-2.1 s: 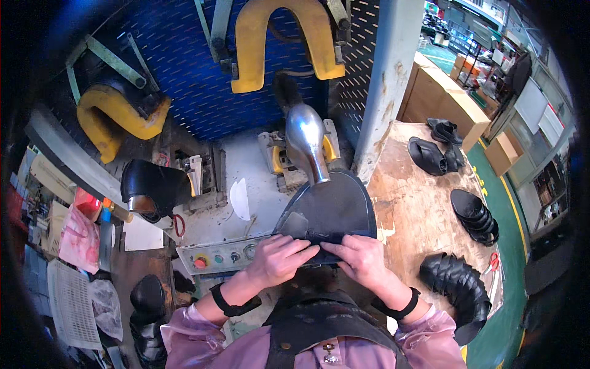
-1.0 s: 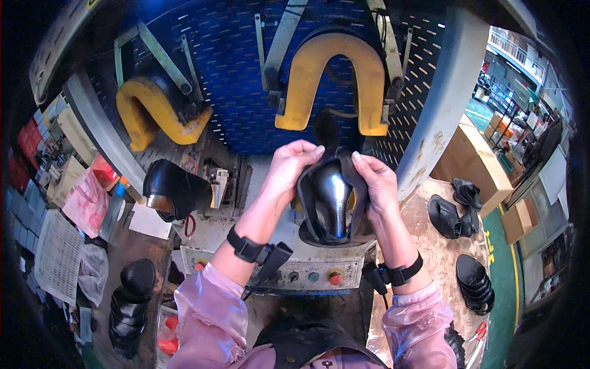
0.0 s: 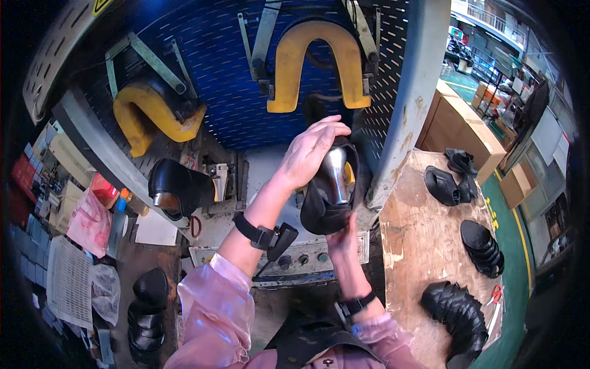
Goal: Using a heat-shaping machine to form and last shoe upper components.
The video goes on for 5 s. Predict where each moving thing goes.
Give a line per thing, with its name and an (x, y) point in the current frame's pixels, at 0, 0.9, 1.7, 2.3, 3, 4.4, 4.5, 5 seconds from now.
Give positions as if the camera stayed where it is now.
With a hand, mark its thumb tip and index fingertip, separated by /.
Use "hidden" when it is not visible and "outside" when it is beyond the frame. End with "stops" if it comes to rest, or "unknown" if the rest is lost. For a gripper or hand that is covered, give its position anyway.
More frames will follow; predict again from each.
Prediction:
black leather shoe upper: (332, 192) (366, 176) hidden hidden hidden hidden hidden hidden
black leather shoe upper: (181, 186) (181, 186) (194, 236) (380, 291) (403, 291) hidden hidden hidden
long curved stack of black shoe uppers: (459, 314) (459, 314) (459, 314) (459, 314) (478, 305) (455, 308) (451, 313) (451, 313)
left hand: (333, 129)/(345, 133) (249, 237)/(269, 240) (174, 249)/(170, 230) (315, 305)/(323, 301) (382, 285)/(383, 285) (383, 297)/(384, 296) (351, 309)/(355, 309) (142, 305)/(142, 298)
right hand: (357, 213)/(342, 208) (366, 222)/(369, 216) (348, 186)/(340, 191) (342, 317)/(351, 314) (426, 309)/(438, 312) (430, 314)/(437, 313) (448, 314)/(454, 312) (346, 277)/(348, 267)

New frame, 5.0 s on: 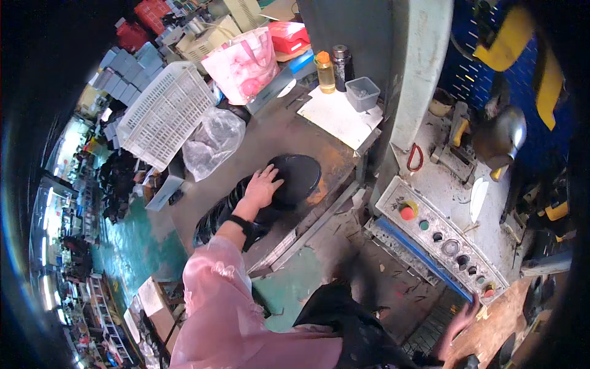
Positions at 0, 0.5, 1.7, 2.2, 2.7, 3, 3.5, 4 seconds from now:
black leather shoe upper: (290, 182) (365, 219) (459, 191) (463, 153) (477, 161) (472, 151) (483, 166) (476, 169)
left hand: (270, 187)/(276, 179) (352, 256)/(358, 241) (490, 192)/(489, 176) (502, 98)/(502, 95) (532, 112)/(529, 132) (525, 114)/(529, 133) (526, 153)/(533, 151) (437, 181)/(446, 186)
right hand: (465, 304)/(472, 297) (353, 264)/(362, 247) (497, 215)/(509, 215) (523, 122)/(518, 125) (504, 186)/(493, 175) (479, 176)/(472, 163) (477, 180)/(469, 178) (478, 179)/(472, 177)

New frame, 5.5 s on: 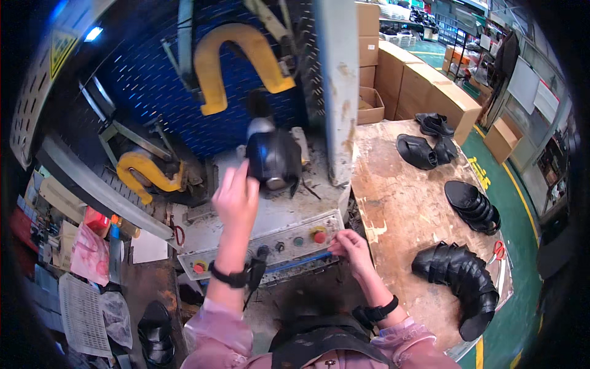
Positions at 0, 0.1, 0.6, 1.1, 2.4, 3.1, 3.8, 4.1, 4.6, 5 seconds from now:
black leather shoe upper: (275, 159) (302, 208) (410, 245) (395, 253) hidden hidden hidden hidden hidden hidden
black leather shoe upper: (155, 319) (155, 319) (155, 319) (155, 319) (155, 319) (156, 323) (147, 291) (197, 265) (289, 223) (275, 161)
left hand: (251, 182)/(251, 164) (268, 221)/(273, 197) (361, 252)/(367, 254) (372, 252)/(376, 255) (197, 321)/(193, 317) (165, 346)/(156, 339) (153, 321)/(148, 309) (203, 309)/(201, 302) (284, 267)/(276, 261) (247, 143)/(249, 145)
right hand: (339, 234)/(334, 235) (363, 234)/(354, 228) (377, 272)/(387, 269) (418, 273)/(434, 272) (312, 290)/(308, 287) (163, 336)/(168, 337) (157, 319)/(153, 309) (213, 311)/(220, 301) (299, 267)/(308, 257) (290, 136)/(292, 138)

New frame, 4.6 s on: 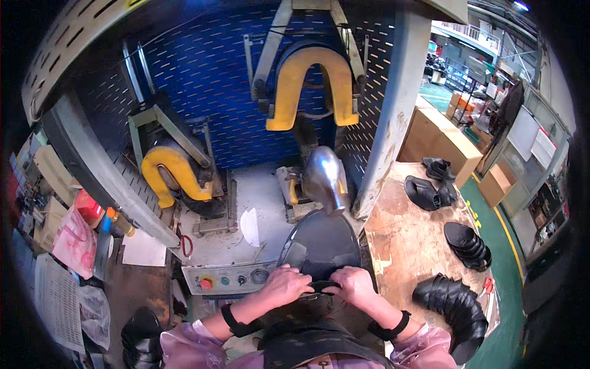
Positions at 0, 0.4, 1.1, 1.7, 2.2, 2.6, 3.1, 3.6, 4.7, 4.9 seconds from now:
black leather shoe upper: hidden hidden hidden (183, 191) (183, 191) (183, 191) (188, 260) (382, 297) (418, 291) (426, 293)
black leather shoe upper: (320, 249) (333, 186) (335, 204) (331, 205) (341, 187) hidden hidden hidden hidden hidden
long curved stack of black shoe uppers: (456, 307) (456, 307) (456, 307) (456, 307) (456, 307) (456, 307) (456, 307) (456, 307) (467, 294) (467, 296)
left hand: (312, 291)/(304, 284) (313, 168)/(313, 170) (338, 127)/(338, 147) (356, 173)/(356, 160) (279, 254)/(290, 247) (184, 258)/(192, 258) (169, 277)/(168, 257) (336, 299)/(340, 292) (402, 291)/(401, 286) (418, 288)/(416, 285)
right hand: (327, 291)/(336, 282) (355, 169)/(353, 171) (346, 166)/(339, 169) (333, 214)/(328, 215) (346, 199)/(341, 194) (337, 177)/(336, 173) (314, 208)/(304, 217) (349, 316)/(355, 307) (432, 304)/(446, 304) (425, 308)/(440, 305)

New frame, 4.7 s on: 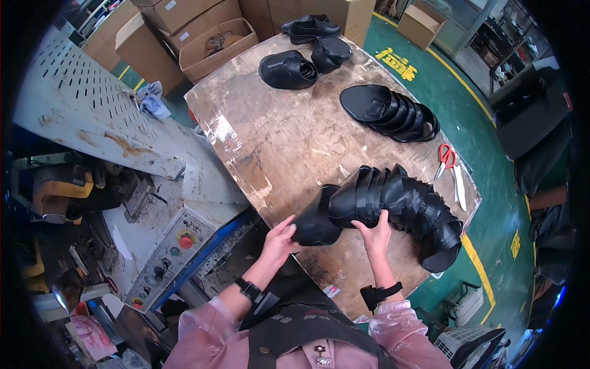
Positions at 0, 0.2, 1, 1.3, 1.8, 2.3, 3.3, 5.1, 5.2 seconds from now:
black leather shoe upper: (316, 220) (335, 212) hidden hidden hidden hidden hidden hidden hidden
black leather shoe upper: (152, 357) (152, 357) (152, 357) (154, 360) (136, 345) (137, 309) (71, 286) (106, 227) (107, 224)
left hand: (294, 225)/(295, 214) (322, 208)/(322, 200) (166, 360)/(160, 360) outside (153, 366)/(141, 361) (166, 339)/(162, 331) (57, 290)/(59, 288) (111, 321)/(116, 312) (114, 320)/(120, 312)
right hand: (353, 223)/(377, 215) (348, 227)/(370, 217) (200, 301)/(196, 301) (164, 357)/(162, 352) (158, 361)/(156, 354) (167, 331)/(166, 324) (57, 273)/(59, 273) (113, 234)/(110, 231) (115, 232)/(112, 230)

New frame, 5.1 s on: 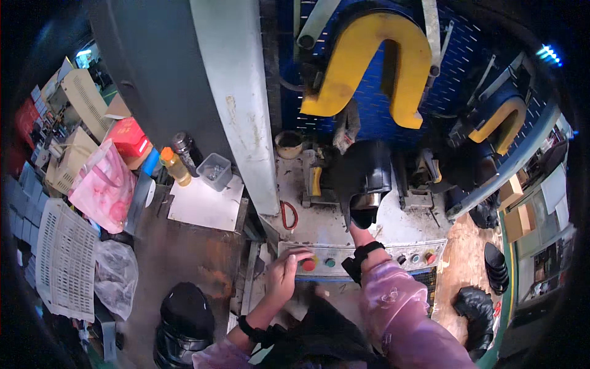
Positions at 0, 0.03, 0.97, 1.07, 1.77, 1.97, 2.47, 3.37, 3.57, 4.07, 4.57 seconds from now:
black leather shoe upper: (473, 177) (473, 177) (473, 177) (473, 177) (467, 217) (465, 280) (464, 279) (466, 290) (461, 292) stops
black leather shoe upper: (361, 177) (364, 177) (384, 166) (335, 166) hidden hidden hidden hidden hidden hidden hidden
long curved stack of black shoe uppers: (477, 314) (477, 314) (477, 314) (477, 314) (477, 314) (477, 314) (477, 314) (489, 309) (486, 311) (477, 308) (477, 308)
left hand: (292, 255)/(309, 252) (293, 256)/(309, 255) (300, 262)/(314, 266) (316, 264)/(328, 268) (459, 227)/(470, 213) (461, 275)/(477, 262) (453, 275)/(454, 277) (460, 284)/(459, 290) (458, 287)/(457, 292) (459, 285)/(455, 292) (448, 283)/(440, 283)
right hand: (365, 190)/(355, 182) (367, 191)/(357, 183) (381, 197)/(376, 193) (355, 171)/(353, 177) (473, 258)/(469, 250) (476, 282)/(469, 274) (464, 292)/(465, 294) (465, 304)/(467, 309) (459, 306)/(460, 310) (458, 307)/(462, 306) (434, 329)/(429, 337)

